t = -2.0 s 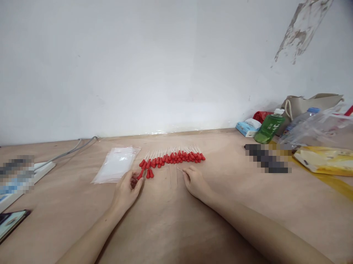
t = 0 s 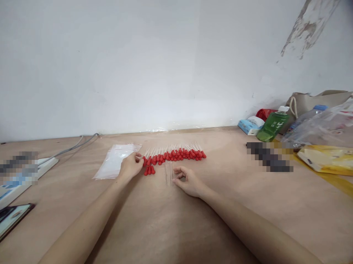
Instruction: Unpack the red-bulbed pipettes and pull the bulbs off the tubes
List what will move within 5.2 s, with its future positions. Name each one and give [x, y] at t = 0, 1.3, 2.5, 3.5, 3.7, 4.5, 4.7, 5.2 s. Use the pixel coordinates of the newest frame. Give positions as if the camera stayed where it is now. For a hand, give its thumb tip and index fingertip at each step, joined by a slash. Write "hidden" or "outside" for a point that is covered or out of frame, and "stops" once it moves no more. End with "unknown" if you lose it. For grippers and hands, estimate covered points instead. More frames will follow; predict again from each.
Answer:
red rubber bulb: [143, 159] [171, 189] [149, 171] hidden hidden hidden hidden hidden
clear pipette tube: [148, 152] [179, 189] [171, 169] hidden hidden hidden hidden hidden
red rubber bulb: hidden hidden hidden hidden [173, 156] [167, 173] [168, 176] [169, 182]
clear pipette tube: hidden hidden hidden hidden [174, 148] [179, 169] [177, 175] [176, 182]
left hand: [143, 159]/[142, 158] [170, 190]/[174, 189] [150, 175]/[147, 167] [175, 156]/[175, 152] [175, 155]/[176, 156] [160, 179]/[166, 175] [159, 181]/[167, 178] [169, 183]/[171, 181]
right hand: [175, 181]/[173, 172] [183, 189]/[180, 192] [171, 174]/[171, 172] [201, 168]/[201, 165] [201, 168]/[201, 165] [193, 165]/[192, 156] [181, 177]/[178, 172] [180, 181]/[179, 183]

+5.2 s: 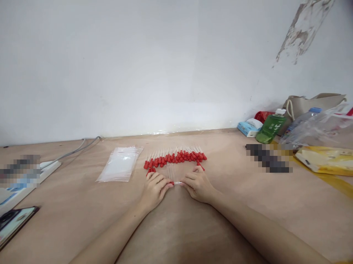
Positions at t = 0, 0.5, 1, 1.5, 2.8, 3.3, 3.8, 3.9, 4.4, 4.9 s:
red rubber bulb: [171, 183] [150, 173] [141, 173] [142, 174] hidden [144, 176] [144, 176] [144, 176] hidden hidden
clear pipette tube: [178, 183] [188, 169] [178, 171] [175, 175] hidden hidden hidden hidden hidden hidden
red rubber bulb: hidden hidden hidden hidden [162, 169] [170, 186] [169, 193] [169, 194] [143, 174] [144, 176]
clear pipette tube: hidden hidden hidden hidden [168, 159] [179, 184] [177, 193] [176, 194] [187, 172] [179, 172]
left hand: [171, 184]/[173, 183] [148, 175]/[151, 171] [144, 175]/[143, 175] [144, 173]/[144, 171] [158, 174]/[161, 168] [164, 190]/[169, 184] [167, 195]/[169, 196] [165, 195]/[168, 197] [143, 178]/[146, 170] [150, 175]/[150, 173]
right hand: [182, 183]/[181, 184] [192, 173]/[189, 174] [183, 170]/[179, 173] [171, 184]/[174, 176] [179, 179]/[179, 160] [184, 184]/[179, 181] [182, 193]/[181, 195] [183, 193]/[183, 195] [194, 176]/[191, 176] [183, 169]/[182, 172]

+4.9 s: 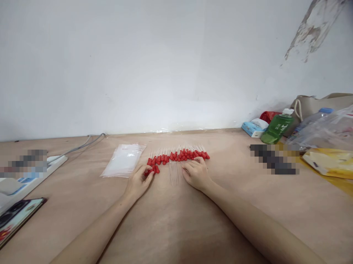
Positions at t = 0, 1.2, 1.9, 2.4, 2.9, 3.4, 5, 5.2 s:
red rubber bulb: hidden [149, 159] [172, 178] [172, 182] [174, 189] [141, 163] [146, 172] [146, 172]
clear pipette tube: hidden [154, 151] [185, 175] [182, 182] [181, 189] [188, 168] hidden hidden
red rubber bulb: hidden hidden [149, 161] [149, 161] [149, 161] [149, 161] [143, 151] [145, 149]
clear pipette tube: hidden hidden hidden hidden hidden hidden [147, 145] [151, 139]
left hand: [153, 172]/[153, 170] [151, 157]/[151, 160] [168, 183]/[170, 182] [172, 188]/[175, 180] [171, 189]/[173, 193] [141, 167]/[142, 160] [148, 154]/[146, 150] [146, 155]/[146, 147]
right hand: [185, 167]/[184, 170] [183, 180]/[183, 170] [188, 178]/[190, 159] [185, 183]/[181, 181] [186, 187]/[187, 189] [194, 171]/[190, 168] [180, 175]/[181, 169] [183, 169]/[182, 167]

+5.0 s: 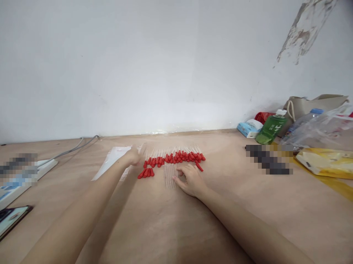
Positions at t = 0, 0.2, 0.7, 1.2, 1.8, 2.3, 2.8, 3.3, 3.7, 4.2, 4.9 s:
red rubber bulb: [138, 154] [139, 152] [170, 184] [171, 194] [150, 172] [138, 172] hidden hidden hidden hidden hidden
clear pipette tube: [142, 147] [146, 142] [179, 184] [180, 193] [185, 175] [180, 172] hidden hidden hidden hidden hidden
red rubber bulb: hidden hidden [145, 164] [145, 164] [145, 164] [145, 164] [145, 164] [142, 158] [140, 152] [155, 186] [165, 197]
clear pipette tube: hidden hidden hidden hidden hidden hidden hidden hidden [142, 141] [171, 182] [174, 196]
left hand: [142, 157]/[140, 153] [140, 158]/[140, 149] [168, 187]/[174, 180] [167, 194]/[173, 195] [149, 176]/[151, 174] [139, 171]/[139, 169] [141, 166]/[140, 167] unknown
right hand: [175, 178]/[176, 172] [178, 172]/[177, 170] [185, 187]/[180, 182] [186, 192]/[187, 197] [191, 178]/[189, 178] [184, 169]/[180, 170] [174, 178]/[178, 173] [182, 171]/[180, 169] [184, 171]/[179, 164] [185, 167]/[179, 168] [179, 197]/[177, 198]

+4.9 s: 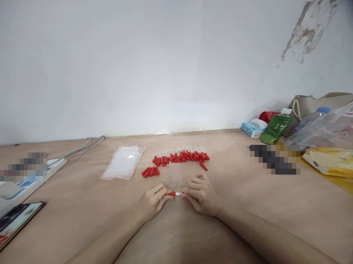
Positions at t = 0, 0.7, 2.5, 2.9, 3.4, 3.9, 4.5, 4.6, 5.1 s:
red rubber bulb: [172, 194] [141, 162] hidden hidden hidden hidden hidden hidden hidden
clear pipette tube: [179, 194] [189, 168] hidden hidden hidden hidden hidden hidden hidden
red rubber bulb: [154, 161] [154, 161] [149, 153] [161, 172] [171, 188] [176, 195] [173, 192] [164, 180] [142, 162]
clear pipette tube: hidden hidden [153, 145] [170, 160] [182, 188] [183, 194] [181, 192] [184, 185] [187, 166]
left hand: [171, 196]/[172, 195] [140, 163]/[140, 158] [152, 147]/[151, 151] [160, 173]/[162, 173] [170, 191]/[172, 189] [172, 196]/[173, 198] [168, 191]/[172, 192] [161, 183]/[163, 182] [142, 163]/[140, 162]
right hand: [184, 195]/[183, 196] [193, 171]/[188, 169] [181, 188]/[183, 164] [181, 186]/[183, 163] [187, 189]/[184, 184] [187, 196]/[186, 196] [190, 192]/[184, 191] [193, 187]/[186, 184] [193, 168]/[189, 167]

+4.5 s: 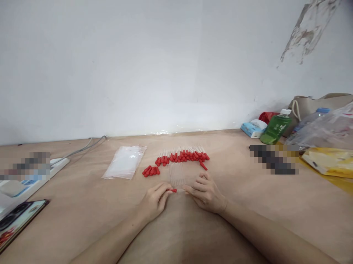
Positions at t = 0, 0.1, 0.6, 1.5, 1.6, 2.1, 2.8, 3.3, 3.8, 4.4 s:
red rubber bulb: [174, 191] [164, 179] [143, 161] hidden hidden hidden hidden hidden hidden hidden
clear pipette tube: [181, 191] [185, 184] [188, 165] hidden hidden hidden hidden hidden hidden hidden
red rubber bulb: [157, 161] [157, 161] [157, 161] [157, 159] [157, 159] [153, 146] [175, 186] [178, 190] [162, 171] [145, 161]
clear pipette tube: hidden hidden hidden [161, 151] [161, 152] [161, 140] [185, 186] [184, 191] [198, 166] [186, 169]
left hand: [169, 190]/[172, 191] [162, 181]/[164, 181] [144, 162]/[141, 162] [162, 164]/[160, 158] [161, 164]/[160, 159] [154, 150]/[155, 147] [177, 190]/[179, 183] [175, 189]/[175, 195] [159, 175]/[162, 170] [146, 163]/[144, 161]
right hand: [191, 191]/[184, 189] [193, 185]/[186, 183] [193, 167]/[189, 166] [187, 172]/[183, 169] [187, 171]/[183, 169] [188, 168]/[185, 166] [189, 186]/[186, 186] [189, 192]/[189, 193] [204, 170]/[200, 165] [188, 171]/[187, 173]

